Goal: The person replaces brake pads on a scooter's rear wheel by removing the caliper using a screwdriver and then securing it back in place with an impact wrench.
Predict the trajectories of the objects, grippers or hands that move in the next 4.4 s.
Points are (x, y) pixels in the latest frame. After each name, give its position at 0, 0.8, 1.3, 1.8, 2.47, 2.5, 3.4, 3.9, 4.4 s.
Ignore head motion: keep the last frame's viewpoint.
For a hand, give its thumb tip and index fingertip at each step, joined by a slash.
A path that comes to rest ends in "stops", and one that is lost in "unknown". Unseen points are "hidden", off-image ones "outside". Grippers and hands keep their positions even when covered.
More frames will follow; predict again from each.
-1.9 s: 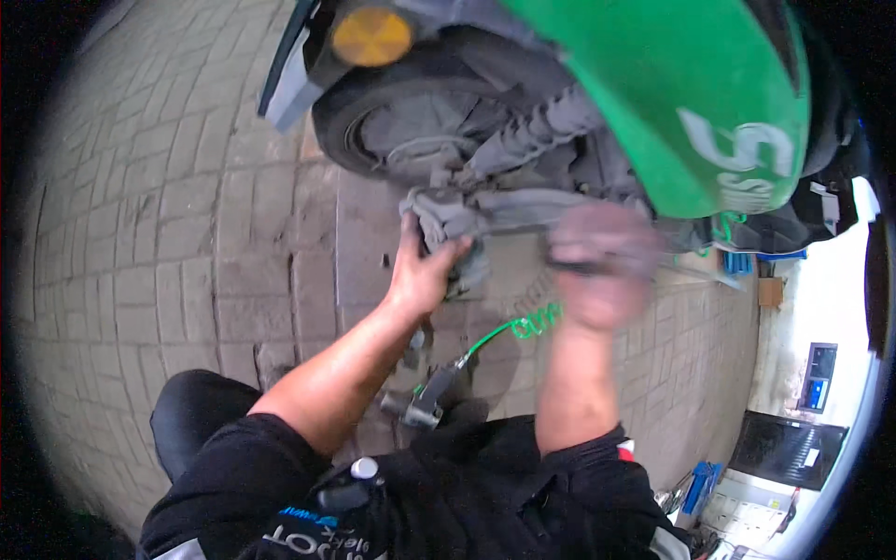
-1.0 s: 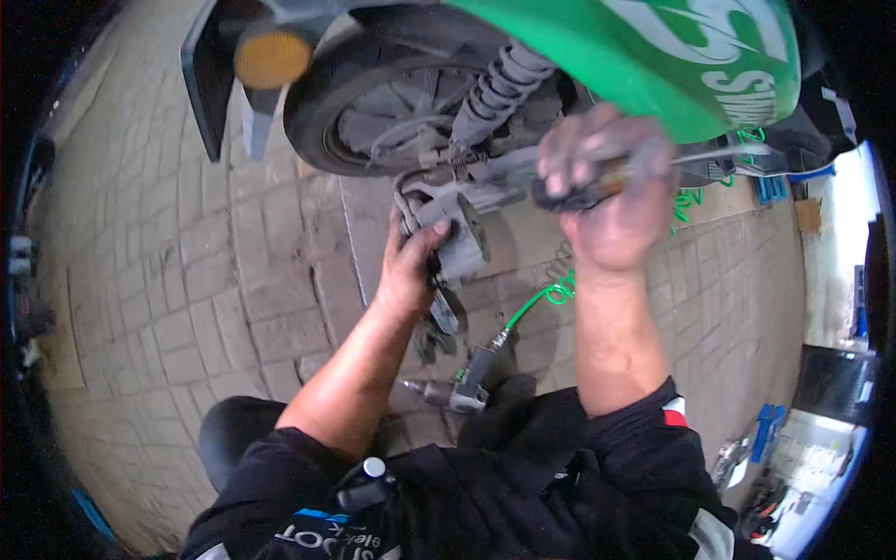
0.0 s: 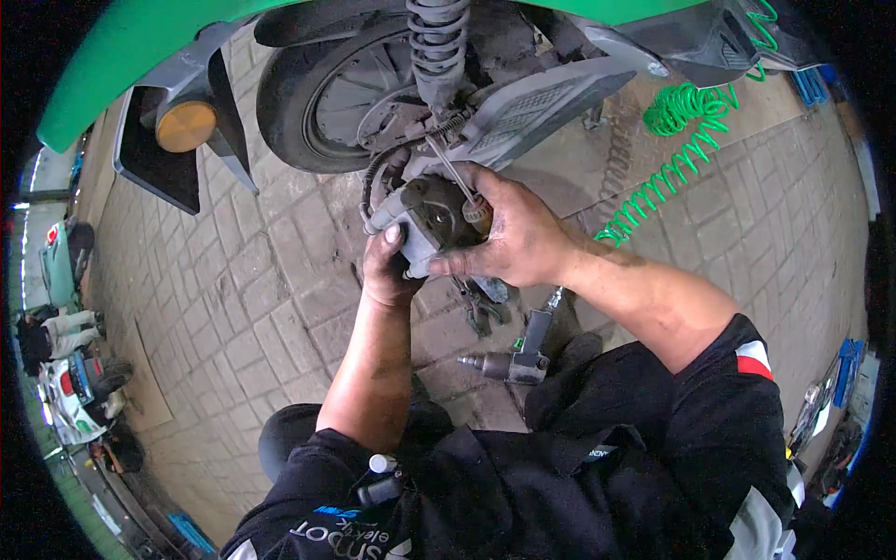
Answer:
grey metal brake caliper: (424, 224) (414, 230) (396, 260) (343, 214) (359, 233) (359, 236) (392, 246) (398, 242) (409, 237)
screwdriver with black and amber handle: (472, 203) (460, 210) (446, 240) (453, 238) (439, 221) (436, 223) (440, 227) (450, 229) (454, 224)
dark brake pad: hidden hidden hidden hidden hidden hidden (343, 257) (314, 262) (378, 254)
left hand: (392, 225)/(421, 175) (397, 235)/(402, 206) (420, 284)/(400, 253) (364, 246)/(341, 193) (379, 266)/(359, 212) (381, 268)/(361, 217) (352, 266)/(359, 267) (331, 257)/(322, 241) (375, 266)/(367, 232)
right hand: (437, 273)/(433, 183) (437, 256)/(423, 205) (423, 274)/(411, 233) (430, 264)/(425, 231) (414, 255)/(406, 209) (412, 258)/(403, 210) (407, 235)/(397, 230) (419, 222)/(406, 223) (420, 217)/(405, 221)

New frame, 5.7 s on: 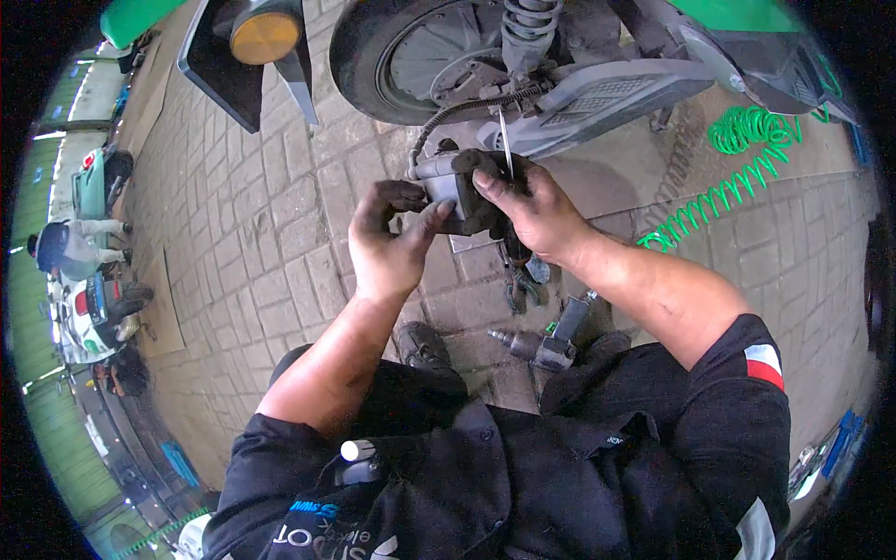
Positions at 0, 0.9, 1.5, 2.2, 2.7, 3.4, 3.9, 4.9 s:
grey metal brake caliper: (458, 192) (499, 171) (518, 171) (506, 173) (503, 169) (517, 181) (518, 186) (575, 188)
screwdriver with black and amber handle: (511, 179) (539, 176) (552, 183) (543, 176) (547, 171) (551, 180) (547, 194) (643, 181)
left hand: (441, 211)/(421, 187) (498, 197)/(470, 142) (506, 197)/(475, 141) (498, 194)/(473, 147) (499, 190)/(470, 138) (515, 216)/(474, 146) (519, 221)/(476, 141) (545, 139)/(572, 132)
right hand: (479, 175)/(468, 176) (523, 180)/(494, 161) (531, 188)/(513, 166) (516, 181)/(501, 166) (516, 182)/(502, 162) (515, 186)/(508, 174) (510, 191)/(507, 179) (594, 174)/(616, 142)

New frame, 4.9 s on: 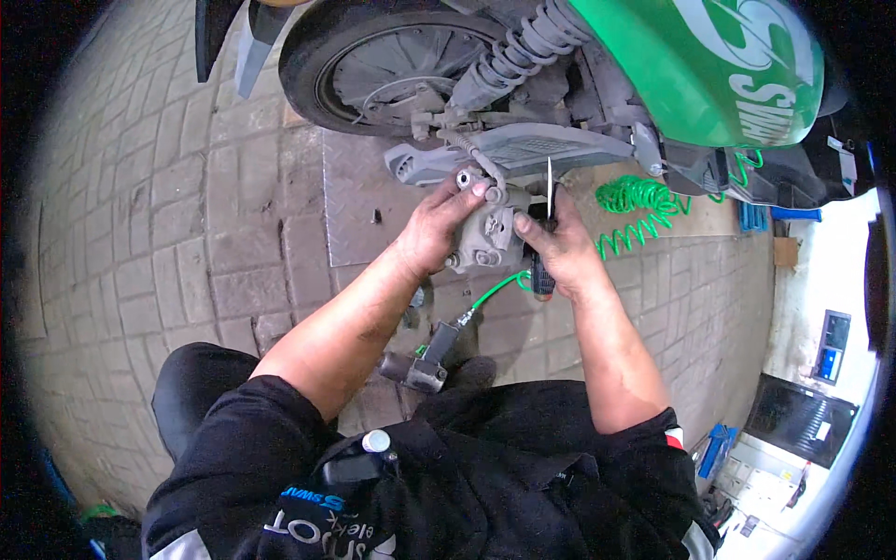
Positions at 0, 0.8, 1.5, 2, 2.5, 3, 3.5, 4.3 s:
grey metal brake caliper: (486, 224) (490, 222) (477, 215) (471, 219) (484, 214) (453, 218) (471, 225) (476, 221)
screwdriver with black and amber handle: (549, 228) (547, 242) (745, 298) (611, 188) (756, 273) (536, 202) (595, 206) (549, 241)
left hand: (476, 176)/(494, 173) (494, 180)/(496, 170) (454, 161)/(487, 161) (438, 159)/(485, 167) (441, 162)/(482, 167) (428, 157)/(474, 164) (436, 169)/(485, 176) (445, 162)/(483, 168)
right hand: (510, 215)/(529, 190) (515, 229)/(521, 223) (814, 318)/(768, 304) (646, 171)/(601, 189) (761, 225)/(707, 224) (592, 203)/(549, 215) (663, 205)/(597, 202) (517, 224)/(522, 222)

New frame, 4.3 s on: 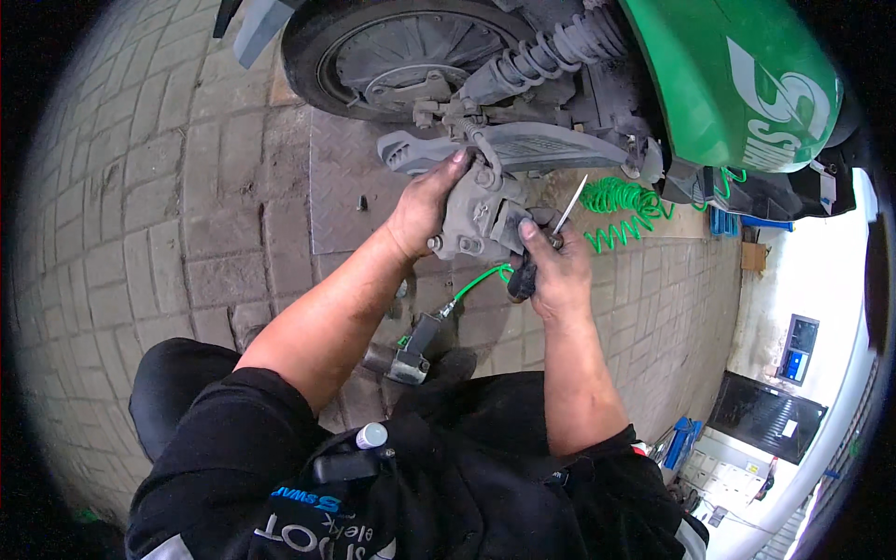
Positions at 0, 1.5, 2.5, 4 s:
grey metal brake caliper: (480, 214) (471, 205) (487, 205) (451, 206)
screwdriver with black and amber handle: (552, 238) (536, 232) (544, 232) (496, 214)
left hand: (454, 153)/(488, 162) (454, 151)/(471, 153) (463, 151)/(468, 147) (427, 166)/(443, 142)
right hand: (523, 220)/(525, 218) (494, 239)/(519, 205) (497, 225)/(523, 207) (456, 219)/(462, 185)

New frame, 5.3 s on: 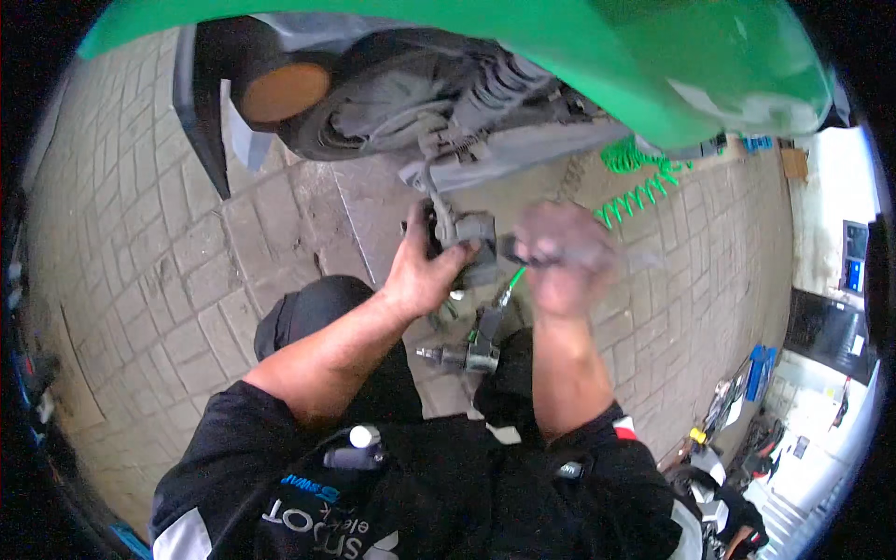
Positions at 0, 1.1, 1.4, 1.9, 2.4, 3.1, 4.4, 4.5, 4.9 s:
grey metal brake caliper: (466, 246) (448, 249) (452, 250) (441, 243) (442, 243) (429, 240) (448, 243) stops
screwdriver with black and amber handle: (577, 255) (641, 314) (634, 295) (652, 285) (568, 257) (493, 267) (486, 269) (493, 269) (498, 270)
left hand: (470, 243)/(436, 198) (447, 243)/(418, 214) (443, 237)/(416, 211) (432, 233)/(405, 204) (436, 245)/(416, 208) (406, 235)/(424, 204) (447, 247)/(415, 201) (440, 247)/(413, 204) (427, 257)/(425, 213)
right hand: (598, 283)/(587, 275) (633, 300)/(603, 286) (610, 264)/(575, 260) (679, 320)/(624, 294) (609, 261)/(571, 251) (452, 278)/(458, 222) (464, 262)/(466, 232) (460, 263)/(466, 235) (448, 271)/(465, 238)

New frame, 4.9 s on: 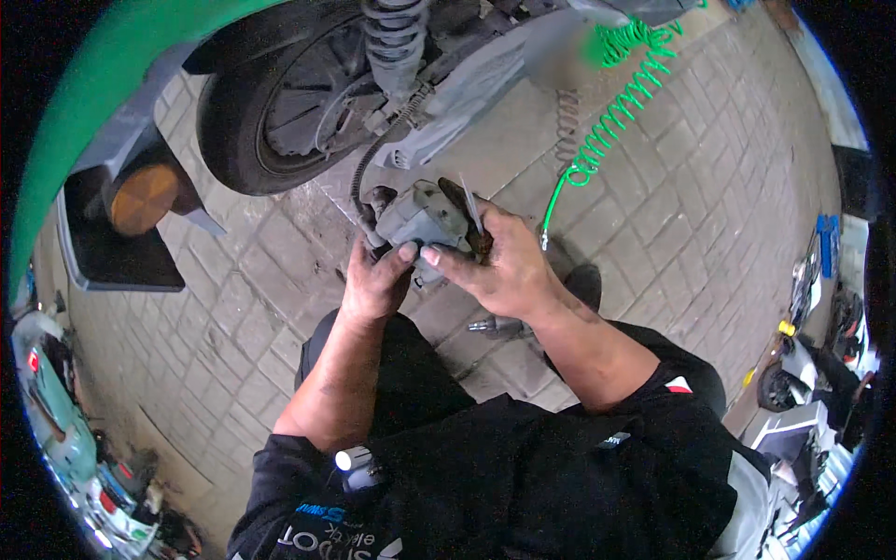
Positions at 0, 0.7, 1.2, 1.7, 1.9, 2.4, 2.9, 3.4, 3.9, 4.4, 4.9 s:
grey metal brake caliper: (423, 225) (421, 229) (407, 230) (387, 249) (385, 246) (357, 236) (345, 234) (332, 213) (361, 192) (404, 185) (401, 188)
screwdriver with black and amber handle: (480, 238) (474, 243) (469, 229) (441, 269) (436, 268) (403, 293) stops
left hand: (410, 247)/(401, 198) (407, 238)/(407, 201) (405, 240)/(391, 205) (383, 254)/(377, 220) (384, 260)/(376, 224) (306, 225)/(332, 216) (256, 245)/(309, 195) (287, 271)/(291, 220) (335, 249)/(337, 234) (386, 249)/(379, 235) (376, 242)/(369, 231)
right hand: (431, 256)/(445, 210) (434, 250)/(443, 215) (431, 240)/(431, 210) (433, 274)/(441, 251) (430, 279)/(437, 257) (353, 248)/(340, 218) (355, 245)/(335, 195) (359, 182)/(329, 165) (383, 162)/(349, 146) (449, 152)/(388, 141) (443, 161)/(380, 146)

